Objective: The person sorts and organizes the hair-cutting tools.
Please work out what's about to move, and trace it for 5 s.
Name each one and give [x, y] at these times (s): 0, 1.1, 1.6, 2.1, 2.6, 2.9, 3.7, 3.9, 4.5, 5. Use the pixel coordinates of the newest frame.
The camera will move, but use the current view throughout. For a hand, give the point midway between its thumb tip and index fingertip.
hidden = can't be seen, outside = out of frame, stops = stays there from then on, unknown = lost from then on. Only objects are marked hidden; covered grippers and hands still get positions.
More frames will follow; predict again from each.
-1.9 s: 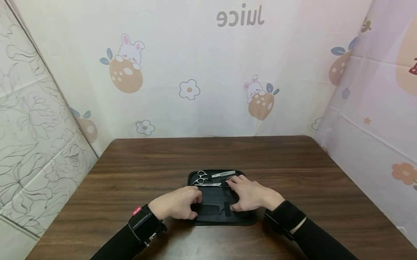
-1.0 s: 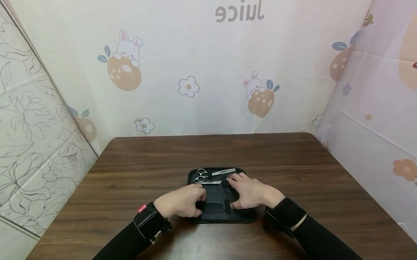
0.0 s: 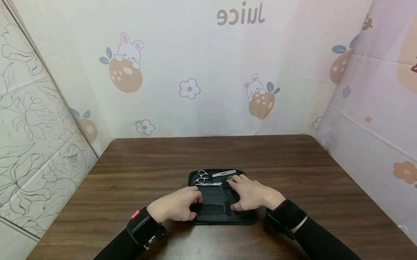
left hand: [203, 211] [206, 211] [205, 210] [204, 203] [204, 186] [199, 177] [199, 174] stops

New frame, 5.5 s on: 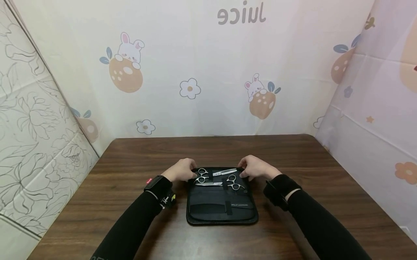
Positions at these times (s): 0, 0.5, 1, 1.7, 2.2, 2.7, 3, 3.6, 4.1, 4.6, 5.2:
black zippered tool case: [222, 196] [221, 194] [221, 189] [219, 181] [218, 178] [217, 178] [217, 178] [217, 179] stops
black comb: [221, 208] [221, 208] [220, 203] [218, 195] [218, 190] [217, 188] [217, 186] [217, 185] [217, 185] hidden hidden
left hand: [203, 173] [203, 172] [203, 166] [202, 159] [201, 158] [200, 160] [200, 161] [201, 164] [207, 168] [210, 174] [213, 181]
right hand: [246, 173] [246, 172] [247, 166] [246, 160] [245, 159] [245, 160] [246, 160] [245, 165] [243, 166] [241, 173] [239, 178]

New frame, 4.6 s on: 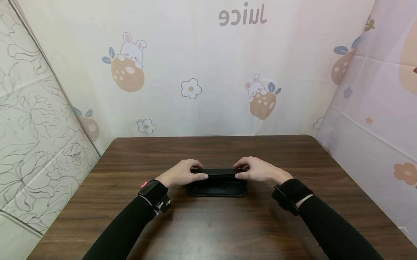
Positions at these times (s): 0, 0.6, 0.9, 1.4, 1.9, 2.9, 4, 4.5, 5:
left hand: [211, 173] [213, 180] [214, 181] [214, 182] [214, 180] [217, 181] stops
right hand: [241, 173] [239, 177] [239, 178] [239, 179] [238, 178] [239, 181] [253, 173] stops

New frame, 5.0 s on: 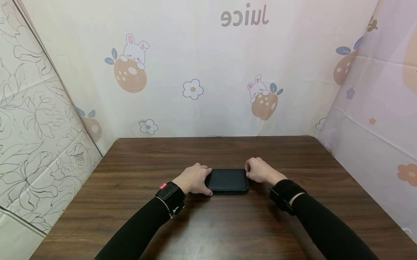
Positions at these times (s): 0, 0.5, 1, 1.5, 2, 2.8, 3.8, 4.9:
right hand: [255, 174] [256, 175] [260, 177] [259, 176] [255, 175] [256, 178] [259, 181] [259, 183]

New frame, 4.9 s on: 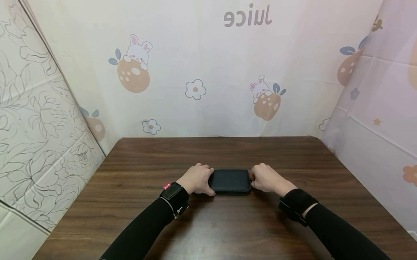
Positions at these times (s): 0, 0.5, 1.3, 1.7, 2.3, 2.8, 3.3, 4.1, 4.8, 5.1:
right hand: [261, 183] [261, 187] [261, 188] [261, 190] [261, 190] [262, 192] [261, 193] [261, 194] stops

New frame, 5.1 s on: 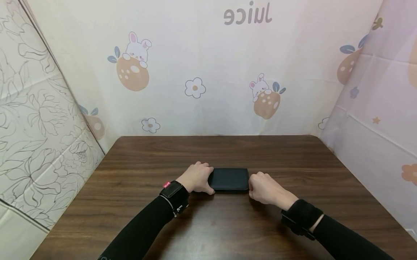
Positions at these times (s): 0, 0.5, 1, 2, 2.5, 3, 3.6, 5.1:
right hand: [259, 194] [259, 195] [259, 195] [253, 198] [250, 198] [251, 198] [248, 198] [242, 197]

